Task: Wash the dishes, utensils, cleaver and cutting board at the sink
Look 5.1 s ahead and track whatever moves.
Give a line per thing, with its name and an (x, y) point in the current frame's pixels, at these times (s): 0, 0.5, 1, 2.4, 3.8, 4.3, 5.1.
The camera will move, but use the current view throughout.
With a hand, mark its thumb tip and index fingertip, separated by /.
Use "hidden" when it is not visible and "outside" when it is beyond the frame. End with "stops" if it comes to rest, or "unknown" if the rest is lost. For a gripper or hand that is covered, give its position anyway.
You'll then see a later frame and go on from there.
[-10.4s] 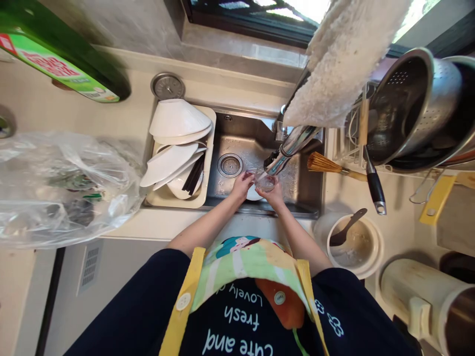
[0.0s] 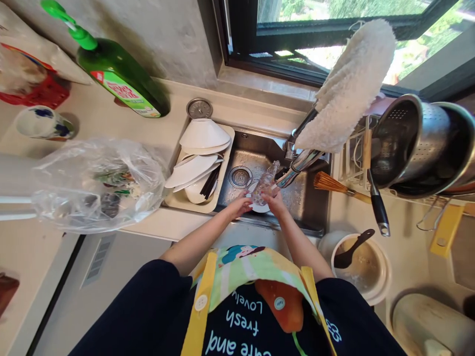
clear patterned drinking glass: (266, 183) (256, 197) (224, 216) (184, 199) (179, 198) stops
white ceramic bowl: (260, 200) (260, 200) (260, 200) (260, 200) (265, 193) (262, 184) (257, 189)
left hand: (253, 202)/(251, 192) (264, 210)/(251, 195) (222, 231)/(223, 208) (176, 217)/(169, 195) unknown
right hand: (261, 196)/(264, 184) (264, 195)/(254, 196) (238, 210)/(238, 214) (190, 222)/(189, 210) (276, 189)/(271, 187) (281, 186)/(269, 184) (276, 188)/(269, 185)

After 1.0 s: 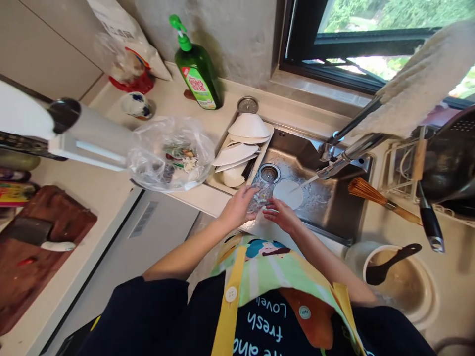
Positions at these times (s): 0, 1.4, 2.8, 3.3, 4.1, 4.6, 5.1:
clear patterned drinking glass: (258, 200) (224, 179) (219, 178) stops
white ceramic bowl: (288, 195) (288, 195) (294, 190) (293, 181) (287, 185) (288, 184) (291, 178)
left hand: (255, 212)/(260, 191) (217, 192)/(216, 172) unknown
right hand: (271, 196)/(269, 201) (228, 198)/(227, 189) (306, 188)/(301, 186) (312, 185)/(300, 182) (306, 187)/(299, 183) (301, 180)/(296, 178) unknown

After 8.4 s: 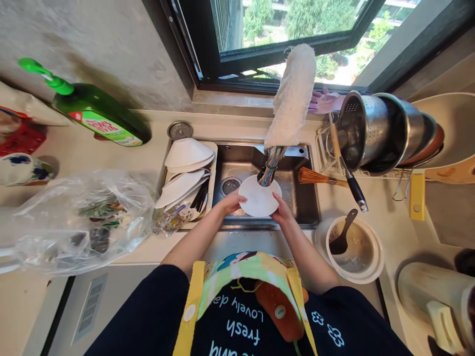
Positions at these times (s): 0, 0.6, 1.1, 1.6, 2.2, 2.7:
white ceramic bowl: (260, 196) (265, 197) (257, 198) (255, 196) (251, 193) (218, 194)
left hand: (248, 200)/(250, 185) (258, 207)/(262, 200) (245, 199)/(251, 192) (241, 201)/(249, 194) (245, 204)/(248, 183) (209, 212)/(223, 190)
right hand: (272, 193)/(267, 189) (277, 194)/(270, 191) (270, 196)/(264, 195) (283, 159)/(284, 158) (264, 190)/(263, 184) (238, 192)/(228, 176)

